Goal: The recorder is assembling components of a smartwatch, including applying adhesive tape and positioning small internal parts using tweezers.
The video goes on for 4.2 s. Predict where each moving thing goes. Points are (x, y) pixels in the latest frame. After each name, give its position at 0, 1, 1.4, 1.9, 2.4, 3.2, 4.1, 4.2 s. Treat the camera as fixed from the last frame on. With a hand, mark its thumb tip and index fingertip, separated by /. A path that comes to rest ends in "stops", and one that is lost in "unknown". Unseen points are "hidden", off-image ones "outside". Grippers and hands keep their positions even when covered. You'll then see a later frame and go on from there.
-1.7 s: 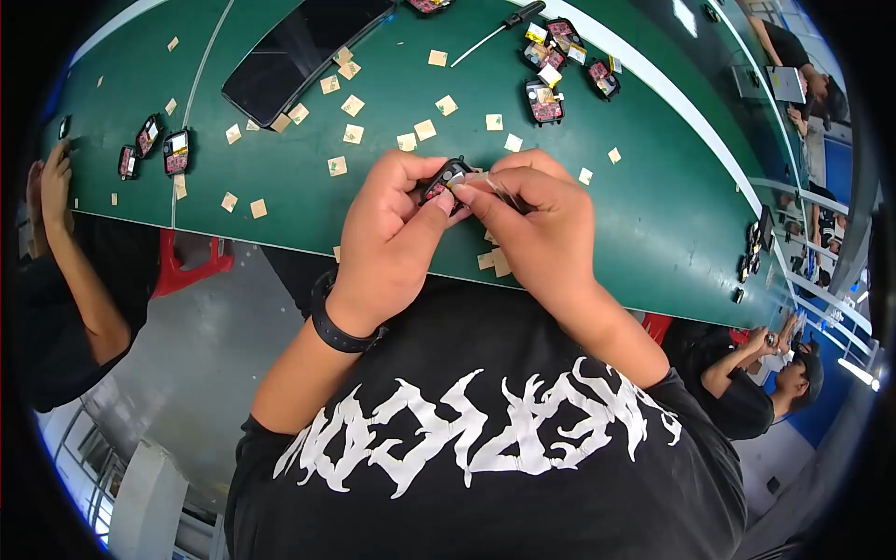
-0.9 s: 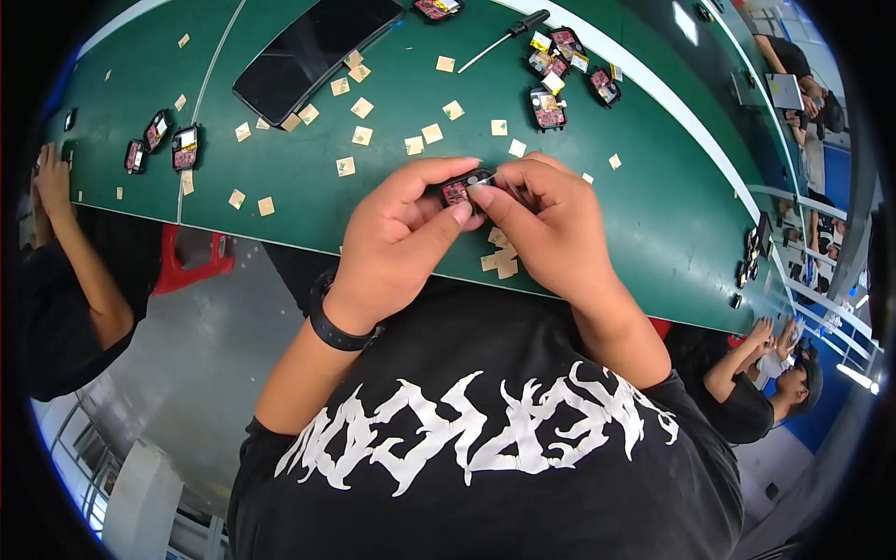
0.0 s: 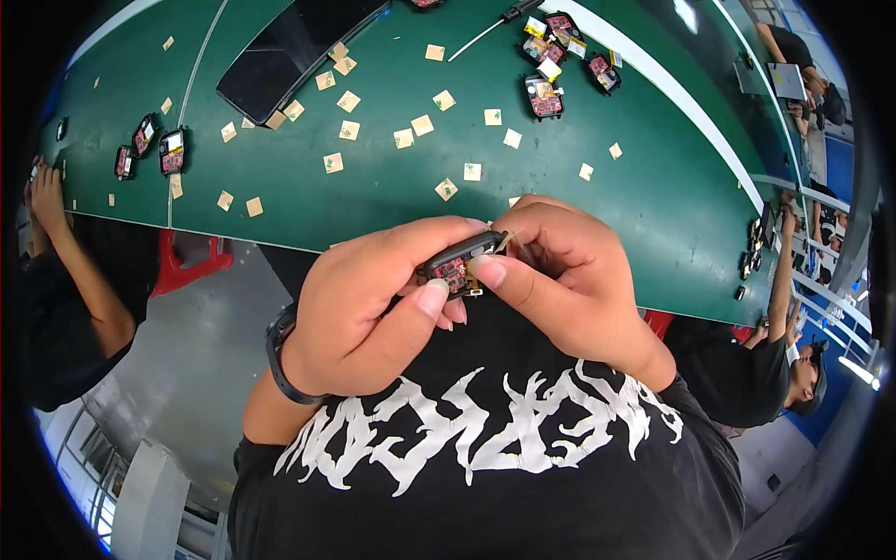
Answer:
black smartwatch case with red circuit board: (461, 263) (147, 175) (141, 139) (144, 127) stops
black smartwatch case with red circuit board: (543, 97) (540, 104) (538, 149) (456, 195) (441, 219) (448, 217) (438, 216) (438, 216)
metal tweezers: (521, 252) (559, 113) (567, 169) (489, 197) (547, 230) (472, 225) (506, 237) (506, 236)
left hand: (431, 285)/(467, 228) (160, 179)/(151, 166) (155, 135)/(138, 132) (421, 197)/(457, 159) (448, 209)/(458, 188) (444, 224)/(460, 197) (437, 229)/(461, 191) (436, 229)/(461, 192)
right hand: (482, 268)/(490, 265) (527, 126)/(558, 100) (528, 171)/(553, 143) (458, 229)/(483, 173) (512, 222)/(538, 234) (491, 232)/(499, 230) (475, 248)/(475, 221) (475, 246)/(475, 220)

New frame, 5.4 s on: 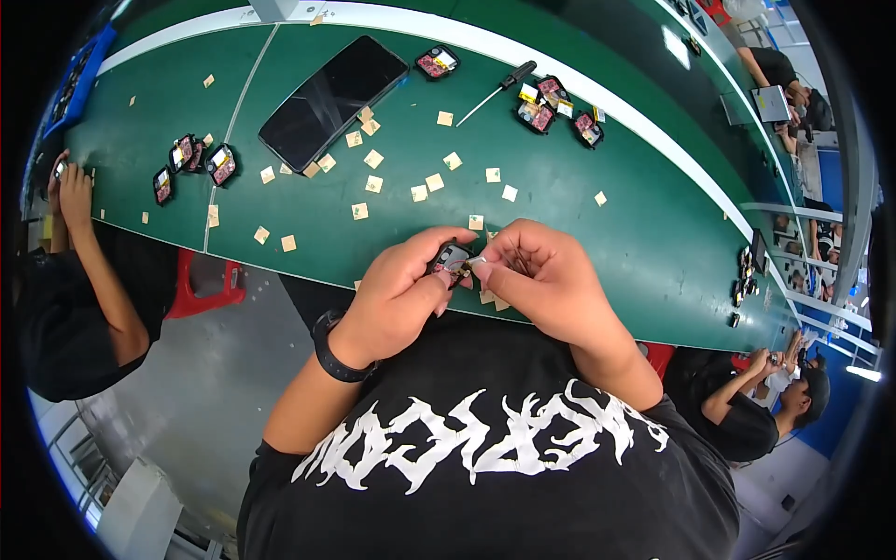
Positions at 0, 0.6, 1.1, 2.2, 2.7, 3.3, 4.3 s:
black smartwatch case with red circuit board: (451, 263) (454, 261) (454, 265) (449, 260) (450, 268) (433, 263) (178, 192)
metal tweezers: (515, 263) (506, 267) (499, 267) (500, 254) (489, 283) (474, 323) (555, 121)
left hand: (439, 279)/(467, 241) (444, 270)/(469, 243) (448, 279)/(469, 245) (450, 269)/(455, 248) (436, 294)/(450, 250) (419, 292)/(435, 245) (175, 199)/(177, 188)
right hand: (479, 273)/(487, 273) (476, 277)/(482, 273) (468, 275)/(474, 273) (461, 254)/(466, 258) (469, 263)/(472, 257) (468, 298)/(456, 284) (546, 138)/(550, 111)

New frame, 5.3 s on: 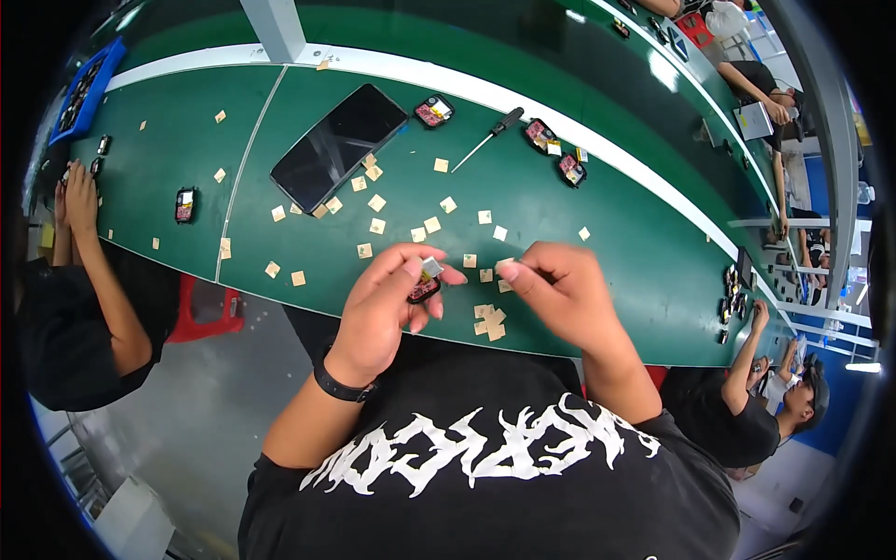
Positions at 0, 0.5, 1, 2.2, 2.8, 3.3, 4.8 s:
black smartwatch case with red circuit board: (424, 281) (434, 297) (443, 301) (435, 291) (441, 282) stops
metal tweezers: (497, 244) (468, 295) (464, 297) (487, 306) (494, 299) (491, 287) (498, 294)
left hand: (407, 256)/(440, 252) (465, 311)/(449, 278) (452, 316)/(457, 284) (440, 304)/(448, 277) (445, 296)/(456, 270) (449, 298)/(459, 266) (440, 298)/(464, 278)
right hand: (503, 272)/(517, 281) (488, 308)/(484, 291) (475, 305)/(483, 303) (467, 318)/(468, 311) (466, 309)/(458, 289) (461, 303)/(464, 286) (470, 299)/(465, 297)

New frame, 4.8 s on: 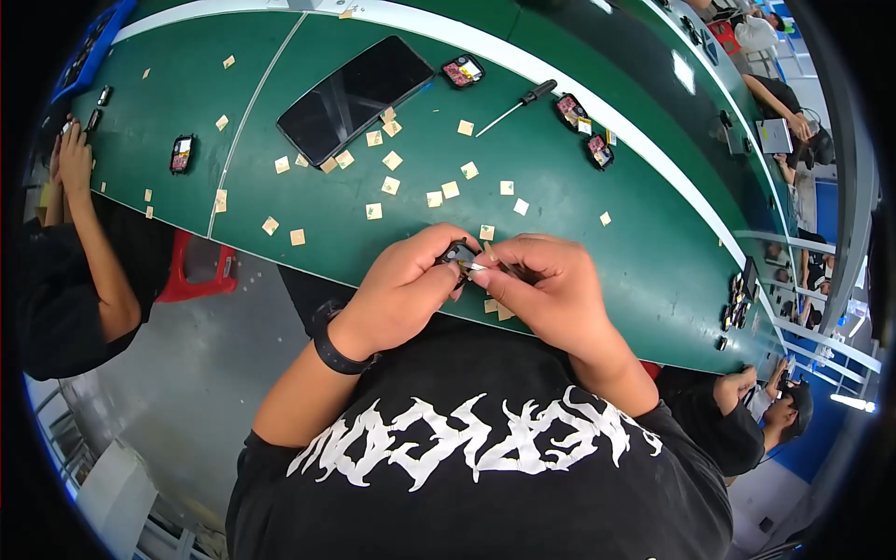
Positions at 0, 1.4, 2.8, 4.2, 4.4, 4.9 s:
black smartwatch case with red circuit board: (458, 260) (437, 264) (285, 260) (205, 132) stops
black smartwatch case with red circuit board: (571, 111) (571, 111) (500, 169) (431, 258) stops
black smartwatch case with red circuit board: (599, 151) (599, 151) (527, 199) (532, 208) stops
metal tweezers: (515, 272) hidden hidden hidden (497, 249) (460, 255)
left hand: (451, 270)/(479, 251) (443, 258)/(458, 253) (292, 291)/(263, 185) (426, 270)/(430, 240) (424, 269)/(426, 242) (423, 264)/(423, 241)
right hand: (484, 274)/(479, 272) (593, 171)/(614, 160) (502, 201)/(530, 160) (492, 256)/(518, 266) (485, 264)/(507, 266) (473, 265)/(482, 259)

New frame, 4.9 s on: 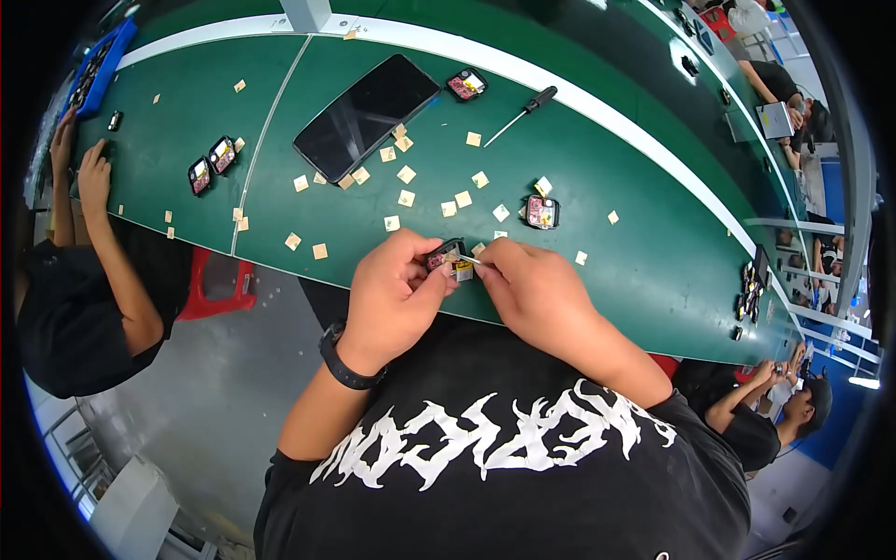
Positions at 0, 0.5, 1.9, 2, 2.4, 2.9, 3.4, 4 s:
black smartwatch case with red circuit board: (447, 259) (439, 254) (465, 265) (461, 265) (466, 264) (463, 261) (463, 261) (466, 272)
left hand: (440, 271)/(439, 249) (438, 264)/(437, 249) (465, 272)/(457, 258) (464, 272)/(456, 258) (462, 274)/(456, 266) (461, 275)/(455, 267) (464, 273)/(460, 264) (462, 283)/(461, 270)
right hand: (487, 270)/(496, 264) (481, 273)/(488, 270) (491, 272)/(495, 270) (488, 277)/(493, 273) (484, 276)/(484, 276) (480, 270)/(476, 273) (480, 268)/(487, 265) (472, 276)/(474, 273)

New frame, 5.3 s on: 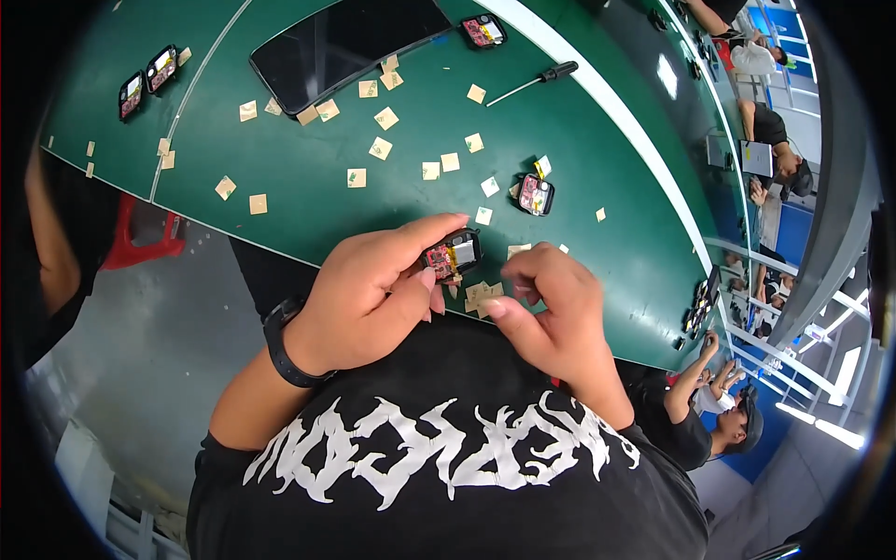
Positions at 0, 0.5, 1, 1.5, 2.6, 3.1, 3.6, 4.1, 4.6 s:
black smartwatch case with red circuit board: (452, 256) (460, 273) (458, 277) (449, 265) (163, 108) stops
black smartwatch case with red circuit board: (483, 31) (483, 31) (483, 31) (483, 31) (508, 68) (424, 180) (419, 191) (455, 238) (447, 256)
metal tweezers: (521, 290) (473, 297) (465, 298) (469, 292) (527, 89) (481, 200) (549, 215) stops
left hand: (417, 271)/(460, 225) (420, 282)/(473, 238) (415, 289)/(476, 244) (432, 283)/(469, 242) (235, 123)/(227, 99) (428, 201)/(443, 166) (423, 206)/(430, 172) (422, 266)/(467, 203) (419, 281)/(454, 217)
right hand: (490, 292)/(516, 288) (503, 302)/(497, 286) (496, 304)/(491, 289) (498, 299)/(499, 287) (492, 93)/(513, 72) (492, 216)/(484, 196) (523, 210)/(532, 195) (521, 230)/(553, 186) (527, 223)/(546, 191)

